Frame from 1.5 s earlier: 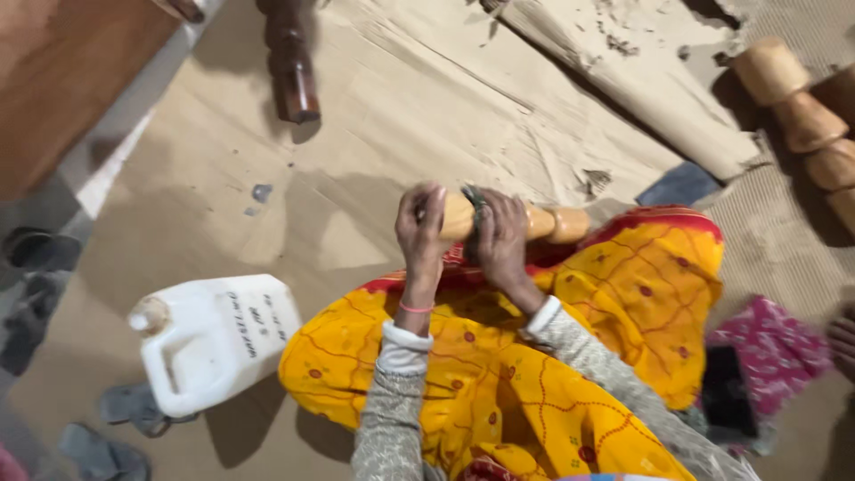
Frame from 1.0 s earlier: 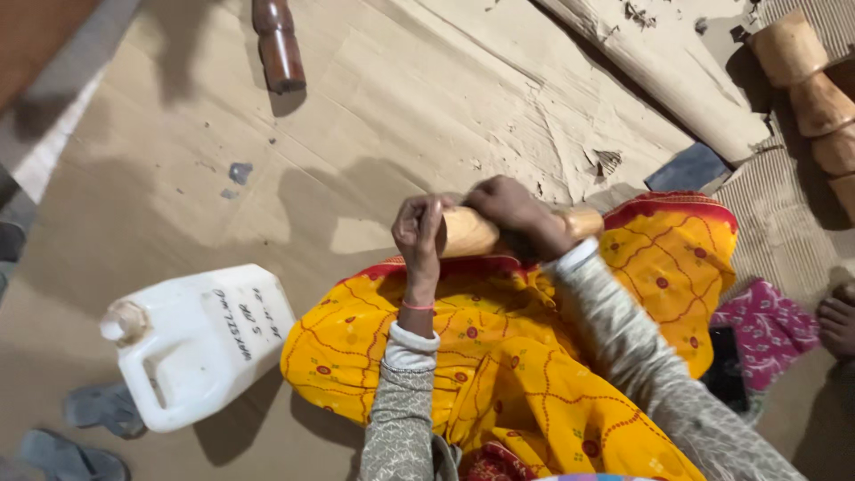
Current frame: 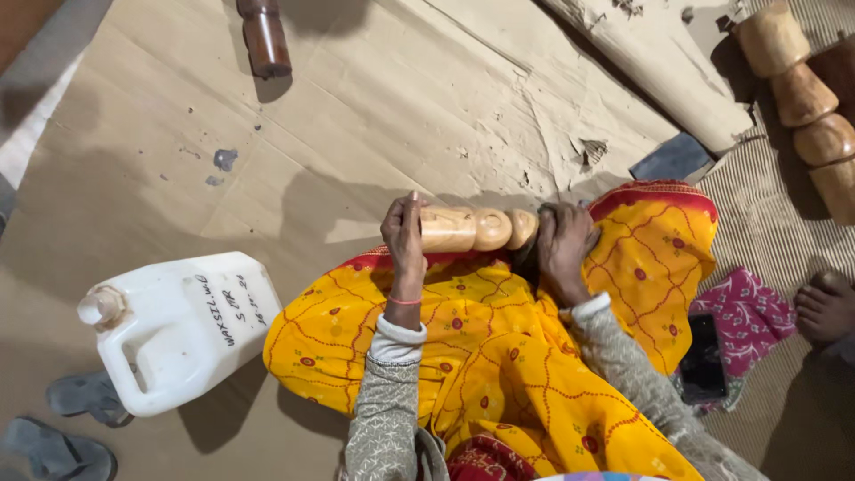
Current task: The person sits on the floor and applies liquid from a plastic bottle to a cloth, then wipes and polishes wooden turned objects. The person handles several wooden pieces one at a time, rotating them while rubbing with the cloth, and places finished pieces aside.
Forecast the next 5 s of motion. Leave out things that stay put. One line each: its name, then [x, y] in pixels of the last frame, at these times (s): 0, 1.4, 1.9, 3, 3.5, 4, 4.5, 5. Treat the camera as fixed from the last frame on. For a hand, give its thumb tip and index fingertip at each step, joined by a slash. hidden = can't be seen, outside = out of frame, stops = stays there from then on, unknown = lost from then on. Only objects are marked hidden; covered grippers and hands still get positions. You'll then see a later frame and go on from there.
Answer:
light turned wooden leg: [502, 230] [506, 208] [521, 214] hidden [492, 181] [438, 179] [387, 178] [417, 182]
dark green patterned cloth: [533, 247] [558, 196] [599, 110] [533, 180] [573, 163] [572, 198] [597, 243] [537, 256]
left hand: [412, 193]/[423, 202] [446, 217]/[467, 207] [521, 233]/[531, 208] [456, 194]/[432, 147] [522, 194]/[481, 145] [516, 186]/[502, 164] [364, 161]/[345, 149] [348, 172]/[350, 169]
right hand: [547, 204]/[547, 203] [561, 119]/[562, 123] [602, 29]/[589, 47] [434, 187]/[402, 144] [581, 105]/[560, 101] [463, 177]/[466, 136] [609, 205]/[592, 193] [551, 213]/[530, 200]

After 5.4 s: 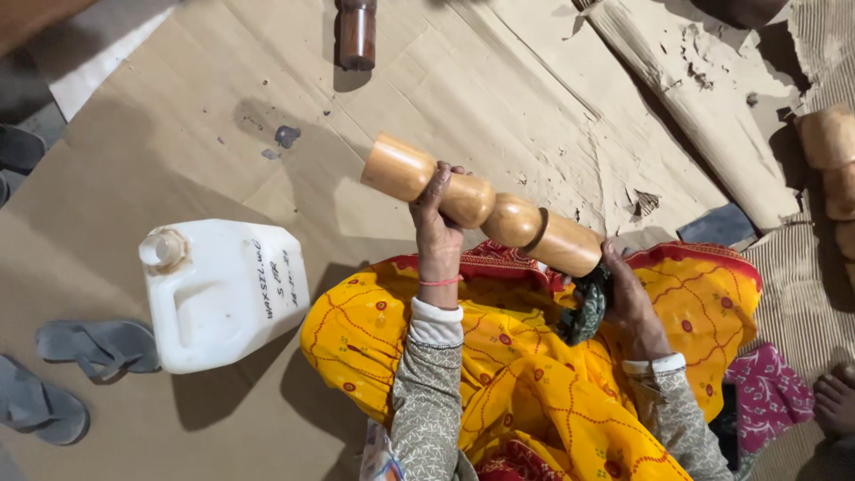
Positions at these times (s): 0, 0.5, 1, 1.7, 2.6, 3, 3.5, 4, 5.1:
light turned wooden leg: [486, 210] [487, 200] [496, 215] [481, 228] [515, 243] [595, 216] outside outside outside
dark green patterned cloth: [588, 305] [576, 325] [578, 342] [583, 340] [594, 370] [593, 366] [797, 353] outside [657, 289]
left hand: [447, 177]/[436, 167] [439, 185]/[437, 151] [454, 200]/[446, 154] [429, 212]/[432, 129] [460, 207]/[521, 140] [573, 280]/[585, 242] [543, 267]/[535, 259] [538, 266]/[532, 261] [550, 262]/[546, 249]
right hand: [607, 240]/[575, 244] [583, 270]/[557, 271] [575, 284]/[544, 289] [589, 285]/[566, 276] [596, 356]/[568, 288] [627, 347]/[607, 317] outside outside [701, 256]/[667, 245]

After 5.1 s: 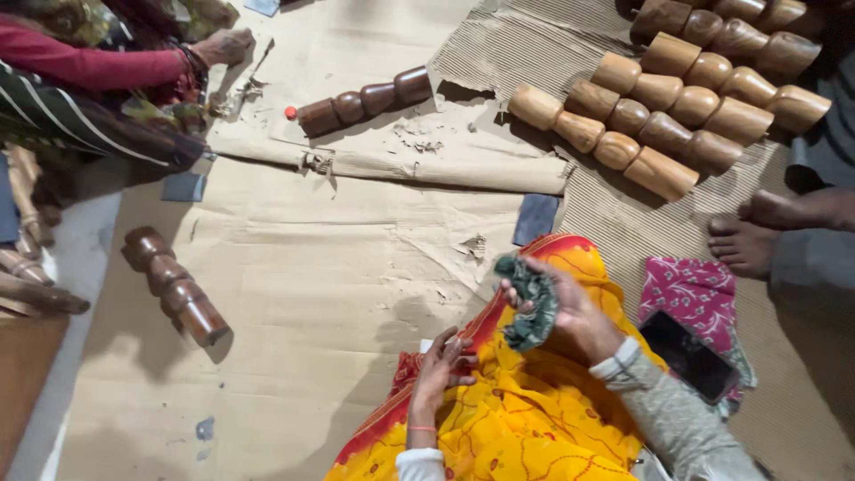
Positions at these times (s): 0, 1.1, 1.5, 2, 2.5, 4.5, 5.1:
dark green patterned cloth: [529, 302] [488, 302] [473, 321] [465, 345] [469, 339] [526, 221] [446, 278]
dark brown turned wooden leg: [175, 286] [175, 286] [175, 286] [175, 286] [175, 286] [370, 326] [367, 323]
left hand: [459, 341]/[456, 327] [461, 336]/[464, 312] [424, 324]/[432, 312] [414, 324]/[416, 308] [464, 345]/[453, 319] [400, 387]/[369, 371] [350, 303]/[332, 293]
right hand: [531, 255]/[505, 267] [511, 320]/[489, 299] [477, 306]/[476, 309] [497, 330]/[439, 326] [494, 348]/[451, 321] [493, 251]/[490, 248] [480, 260]/[438, 254]

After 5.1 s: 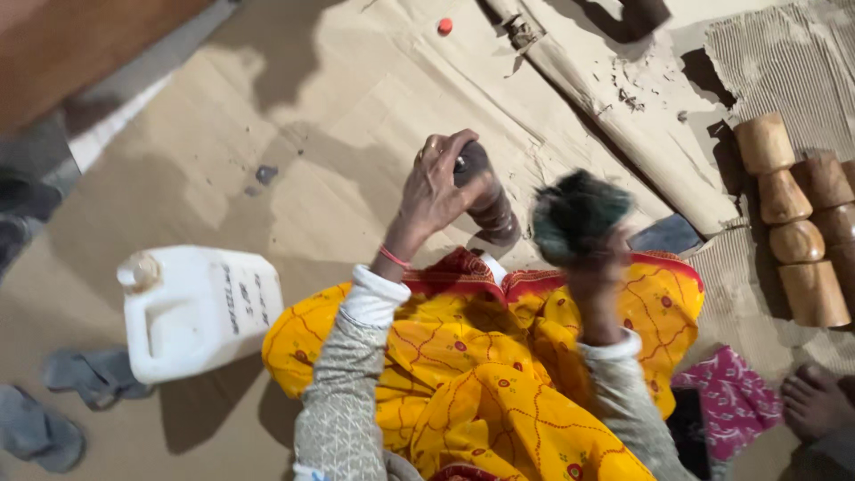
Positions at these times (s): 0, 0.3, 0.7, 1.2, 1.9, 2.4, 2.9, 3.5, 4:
dark green patterned cloth: [580, 218] [500, 195] [459, 189] [458, 185] [456, 180] [472, 194] [491, 209] [512, 220] [539, 203]
dark brown turned wooden leg: [486, 198] [488, 202] [489, 211] [483, 212] [453, 212] [476, 228] [466, 210] [482, 228] [514, 233]
left hand: [482, 171]/[476, 150] [489, 164]/[484, 171] [449, 146]/[445, 118] [470, 158]/[436, 104] [415, 164]/[412, 125] [450, 176]/[461, 175] [449, 149]/[450, 148] [466, 155]/[460, 159] [517, 143]/[502, 125]
right hand: [629, 227]/[589, 194] [488, 199]/[492, 173] [462, 201]/[470, 171] [455, 168]/[441, 159] [460, 193]/[455, 193] [461, 222]/[447, 180] [470, 209]/[491, 187] [502, 221]/[501, 214] [535, 216]/[535, 186]

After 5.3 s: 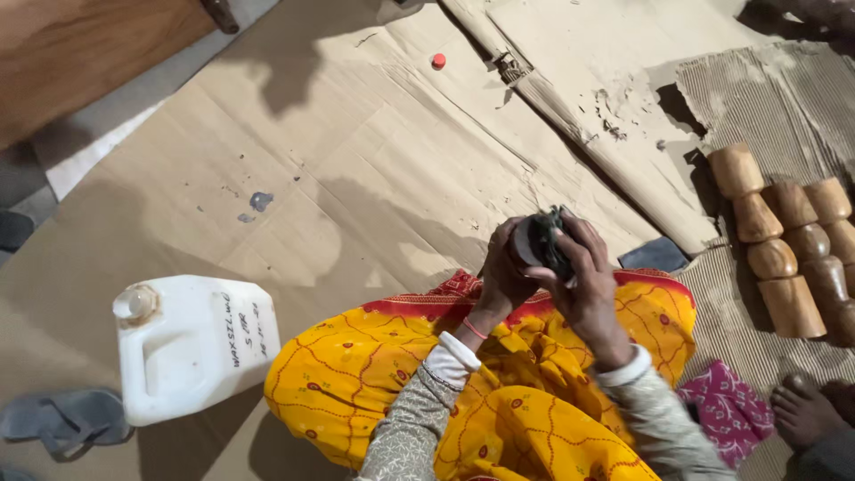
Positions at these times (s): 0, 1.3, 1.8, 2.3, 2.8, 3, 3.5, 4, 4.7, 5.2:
dark green patterned cloth: [553, 242] [563, 241] [552, 290] [584, 265] [550, 251] [561, 262] [532, 279] [575, 250] [581, 262] [596, 269]
dark brown turned wooden leg: [530, 249] [545, 268] [564, 303] [555, 286] [538, 279] [535, 280] [526, 304] [559, 282] [560, 285] [576, 284]
left hand: [557, 265]/[524, 222] [570, 286]/[533, 240] [540, 321]/[551, 267] [572, 312]/[559, 258] [559, 306]/[553, 262] [560, 302]/[546, 254] [540, 313]/[548, 279] [538, 290]/[539, 253] [562, 287]/[539, 241] [568, 278]/[557, 231]
right hand: [533, 273]/[562, 237] [565, 248]/[561, 230] [546, 293]/[531, 295] [565, 271]/[556, 261] [556, 254]/[550, 243] [560, 279]/[560, 259] [543, 278]/[528, 273] [586, 256]/[582, 240] [592, 275]/[595, 253] [599, 285]/[606, 263]

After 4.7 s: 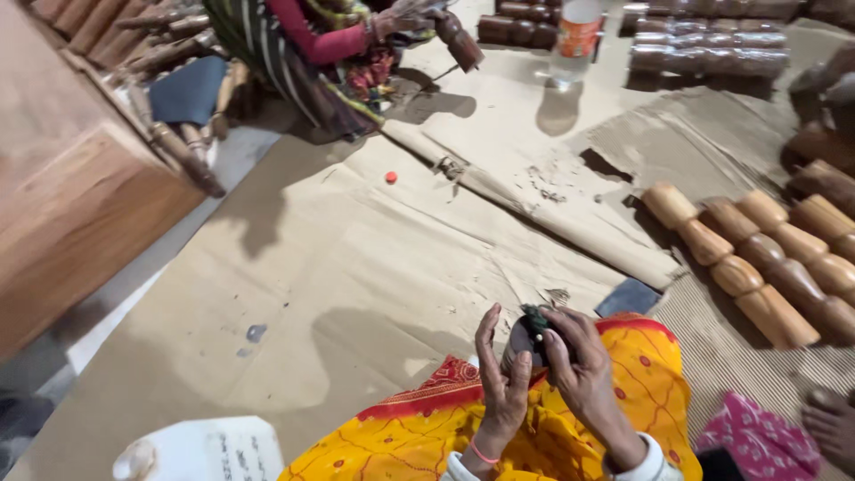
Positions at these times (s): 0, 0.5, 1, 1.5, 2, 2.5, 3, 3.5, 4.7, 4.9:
dark green patterned cloth: [536, 325] [554, 328] [543, 324] [569, 302] [538, 303] [511, 305] [488, 306] hidden [504, 354] [508, 352]
dark brown turned wooden leg: [524, 351] [538, 347] [533, 345] [549, 330] [512, 336] [506, 345] [519, 334] [486, 343] [476, 360] [487, 365]
left hand: [525, 353]/[496, 314] [524, 343]/[508, 301] [515, 340]/[506, 300] [523, 326]/[513, 292] [507, 344]/[506, 333] [466, 310]/[472, 308] [493, 335]/[499, 325] [460, 340]/[463, 337] [448, 339]/[449, 341] [468, 349]/[462, 347]
right hand: [549, 335]/[546, 313] [561, 342]/[561, 320] [554, 328]/[554, 314] [582, 291]/[566, 291] [505, 310]/[503, 305] [506, 302]/[504, 286] [506, 309]/[505, 301] [495, 333]/[492, 326] [513, 345]/[504, 338] [503, 327]/[496, 330]

